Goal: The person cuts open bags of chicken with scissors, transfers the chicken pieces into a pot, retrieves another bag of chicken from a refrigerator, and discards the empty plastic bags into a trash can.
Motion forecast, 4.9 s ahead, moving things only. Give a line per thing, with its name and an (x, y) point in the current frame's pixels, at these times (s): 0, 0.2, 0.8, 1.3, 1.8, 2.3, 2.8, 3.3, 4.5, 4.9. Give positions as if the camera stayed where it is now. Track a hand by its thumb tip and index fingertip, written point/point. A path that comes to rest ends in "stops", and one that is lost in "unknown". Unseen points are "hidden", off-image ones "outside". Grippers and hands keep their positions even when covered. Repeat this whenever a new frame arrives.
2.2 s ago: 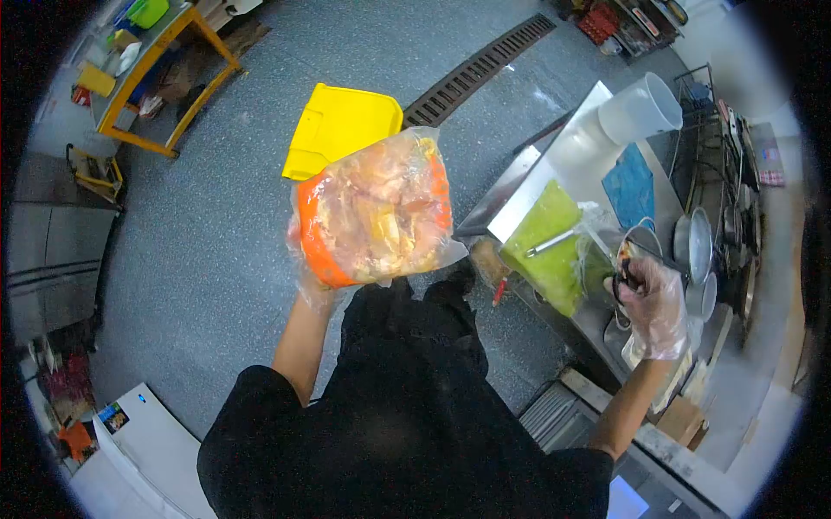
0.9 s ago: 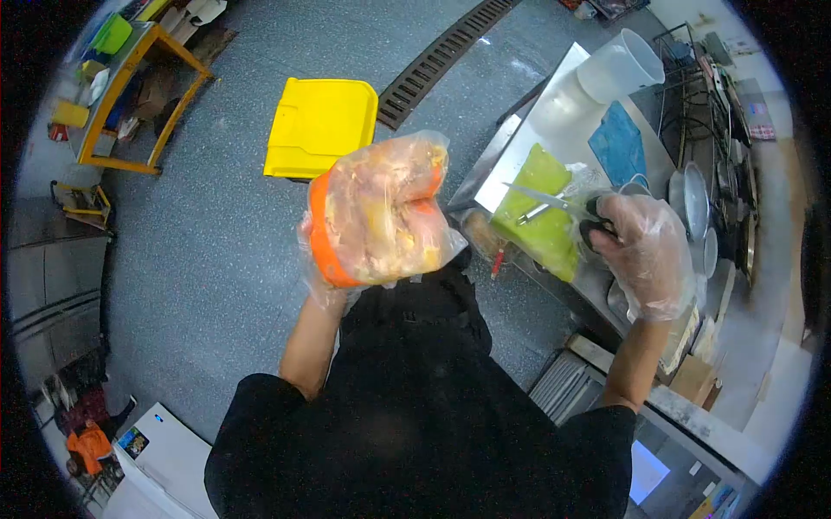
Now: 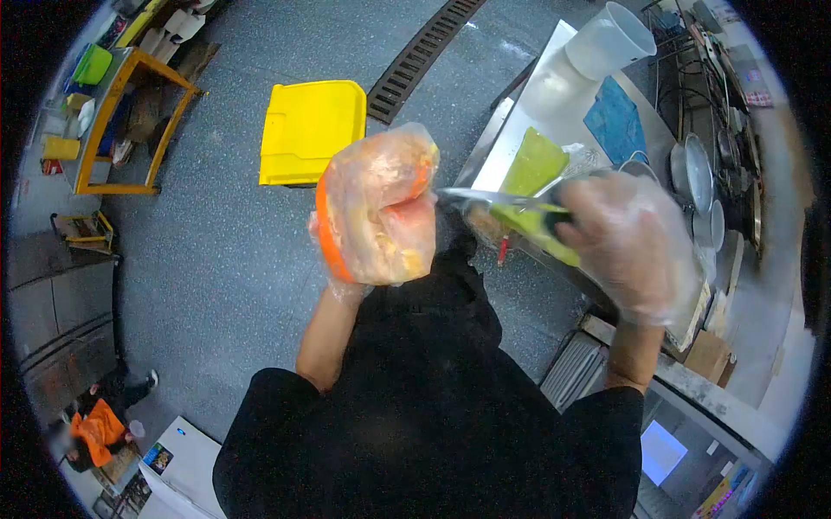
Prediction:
clear and orange plastic chicken bag: (377, 208) (392, 213) (400, 212) (375, 204) (394, 201) (412, 205) hidden hidden hidden hidden
black-handled scissors: (526, 208) (500, 213) (488, 213) (561, 210) (519, 244) (534, 225) (506, 302) (510, 292) (498, 278) (500, 279)
left hand: (310, 222)/(355, 180) (316, 216)/(364, 178) (327, 206)/(367, 173) (317, 209)/(357, 178) (342, 221)/(369, 183) (341, 233)/(370, 191) unknown
right hand: (577, 223)/(583, 213) (565, 226)/(569, 213) (543, 227)/(545, 210) (569, 224)/(580, 210) (512, 268)/(515, 265) (513, 227)/(520, 223) (513, 332)/(510, 336) (516, 319)/(515, 329) (515, 317)/(489, 311) (537, 310)/(485, 305)

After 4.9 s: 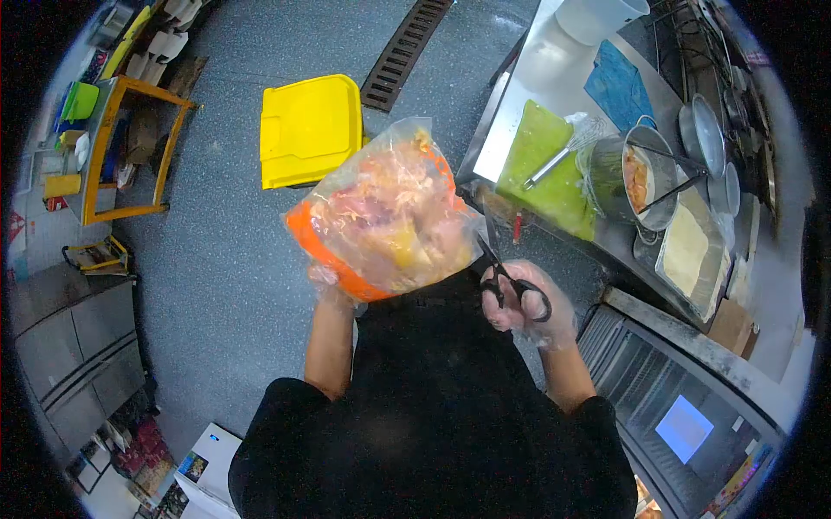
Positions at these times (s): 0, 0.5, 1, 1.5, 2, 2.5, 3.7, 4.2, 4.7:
clear and orange plastic chicken bag: hidden hidden hidden hidden (383, 226) (395, 218) (490, 182) (587, 202) (629, 200)
black-handled scissors: (501, 271) (488, 251) (484, 249) (471, 235) (569, 223) hidden (572, 189) (572, 189) hidden
right hand: (541, 303)/(490, 298) (535, 272)/(475, 281) (508, 265)/(481, 257) (472, 263)/(476, 250) (572, 233)/(565, 246) (562, 175)/(566, 170) (507, 194)/(506, 180) (598, 205)/(592, 205) (646, 197)/(644, 189)

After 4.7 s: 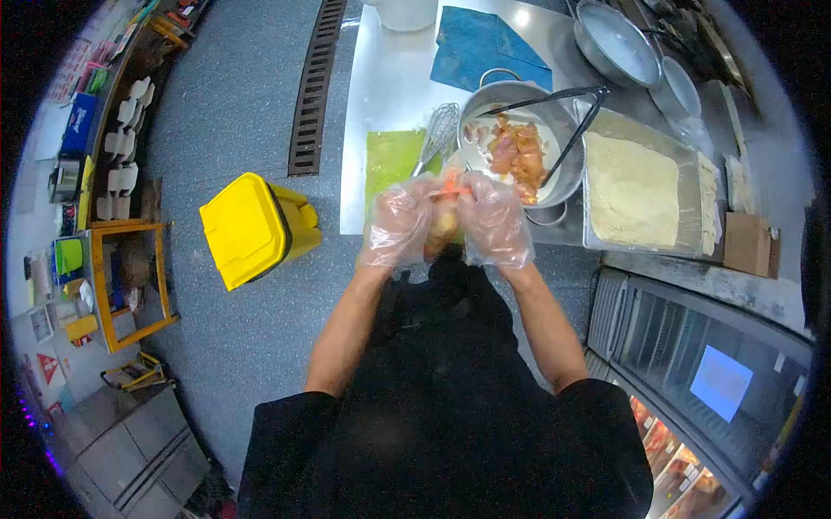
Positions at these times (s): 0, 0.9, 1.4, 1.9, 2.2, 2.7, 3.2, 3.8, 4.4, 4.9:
clear and orange plastic chicken bag: (445, 210) (441, 193) (437, 185) (381, 190) (352, 199) (399, 210) (463, 201) (522, 196) (487, 205) (479, 220)
raw chicken piece: hidden hidden hidden hidden hidden hidden hidden (559, 149) (572, 133) (564, 134)
left hand: (428, 199)/(437, 186) (413, 169)/(409, 167) (445, 220)/(440, 214) (343, 207)/(385, 176) (316, 247)/(350, 181) (337, 248)/(355, 208) (410, 280)/(421, 196) (469, 206)/(475, 180) (435, 255)/(430, 200) (431, 281)/(423, 223)
right hand: (463, 196)/(461, 186) (464, 177)/(463, 181) (442, 158)/(459, 162) (427, 152)/(420, 160) (422, 152)/(414, 139) (449, 169)/(443, 165) (566, 138)/(553, 128) (569, 154)/(554, 141) (586, 133)/(563, 114) (568, 126)/(558, 121)

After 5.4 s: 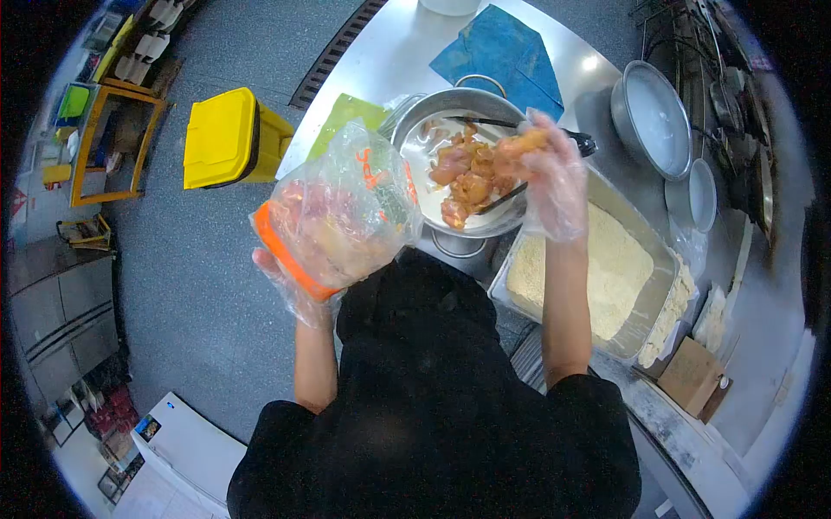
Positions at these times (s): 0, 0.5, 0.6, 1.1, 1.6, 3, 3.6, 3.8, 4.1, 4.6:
clear and orange plastic chicken bag: (338, 218) (365, 229) (381, 237) (398, 223) (365, 221) (375, 227) (390, 217) (397, 214) (406, 222) (398, 214)
raw chicken piece: hidden hidden hidden (442, 214) (444, 188) hidden hidden hidden hidden hidden
left hand: (253, 259)/(288, 200) (277, 246)/(318, 203) (299, 240)/(339, 205) (325, 224)/(345, 199) (300, 233)/(341, 188) (319, 218)/(358, 189) (345, 209)/(375, 185) (346, 202)/(375, 180) (362, 214)/(377, 191) (341, 208)/(377, 184)
right hand: (527, 160)/(535, 119) (488, 196)/(474, 182) (444, 220)/(435, 208) (455, 189)/(457, 184) (483, 180)/(466, 149) (417, 223)/(405, 192) (425, 212)/(429, 195) (440, 198)/(432, 184) (446, 208)/(442, 206) (438, 204)/(440, 183)

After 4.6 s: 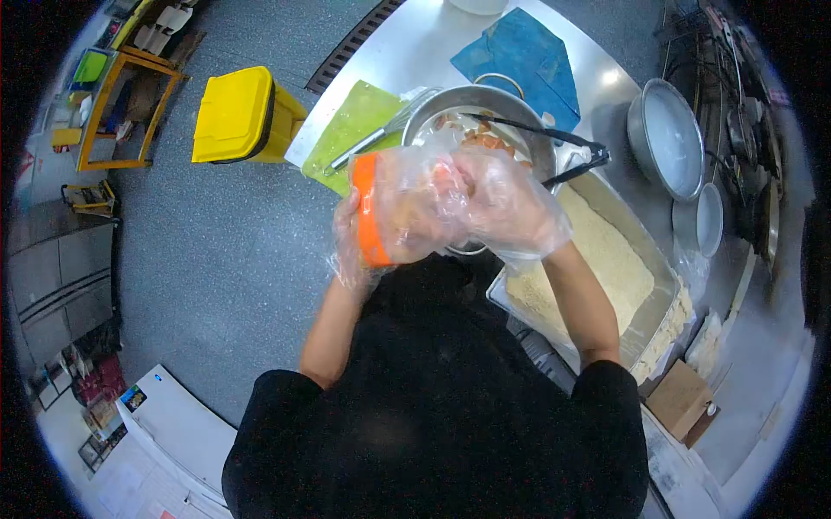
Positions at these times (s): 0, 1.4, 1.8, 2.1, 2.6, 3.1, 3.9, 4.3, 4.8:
clear and orange plastic chicken bag: (405, 204) (376, 181) (393, 189) (361, 188) (332, 197) (382, 209) (388, 204) (420, 191) (418, 191)
raw chicken piece: hidden (455, 150) (446, 165) (476, 155) (477, 128) stops
left hand: (348, 192)/(387, 172) (328, 179)/(370, 147) (340, 183)/(384, 158) (298, 187)/(354, 151) (277, 208)/(320, 159) (340, 203)/(362, 181) (347, 217)/(363, 186) (410, 199)/(401, 165) (407, 194)/(393, 157)
right hand: (447, 197)/(451, 176) (462, 152)/(458, 135) (453, 164)/(445, 152) (482, 145)/(484, 128) (490, 161)/(492, 148) (415, 173)/(419, 164) (443, 190)/(435, 176) (444, 186)/(445, 163) (444, 185)/(444, 153)

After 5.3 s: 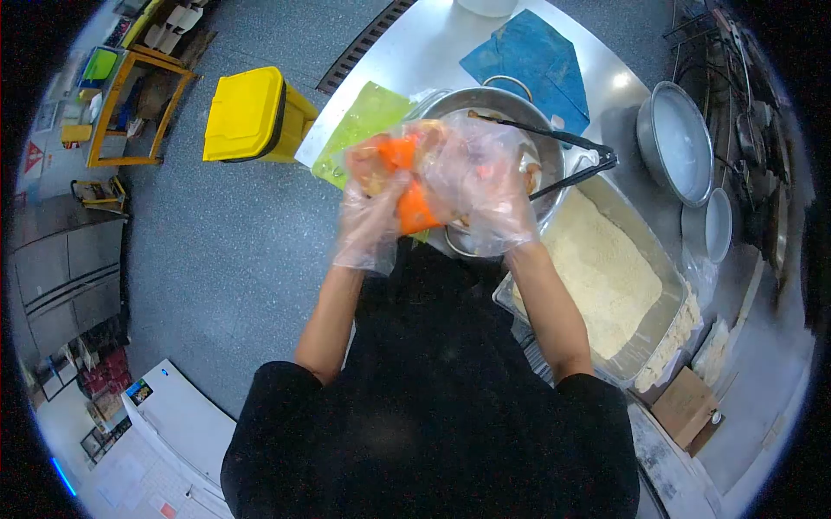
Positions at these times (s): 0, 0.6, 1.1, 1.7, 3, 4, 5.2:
clear and orange plastic chicken bag: (418, 175) (425, 186) (376, 170) (376, 149) (393, 138) stops
raw chicken piece: hidden (453, 179) (484, 143) (505, 167) (488, 188) (491, 188) (507, 199)
left hand: (407, 173)/(385, 143) (417, 188)/(399, 152) (352, 177)/(353, 157) (353, 183)/(378, 169) (477, 199)/(476, 158) (488, 188)/(486, 161) (476, 191)/(473, 175)
right hand: (456, 162)/(458, 139) (430, 181)/(433, 149) (498, 164)/(492, 134) (525, 158)/(515, 139) (498, 205)/(517, 188) (503, 200)/(511, 177) (532, 211)/(535, 188)

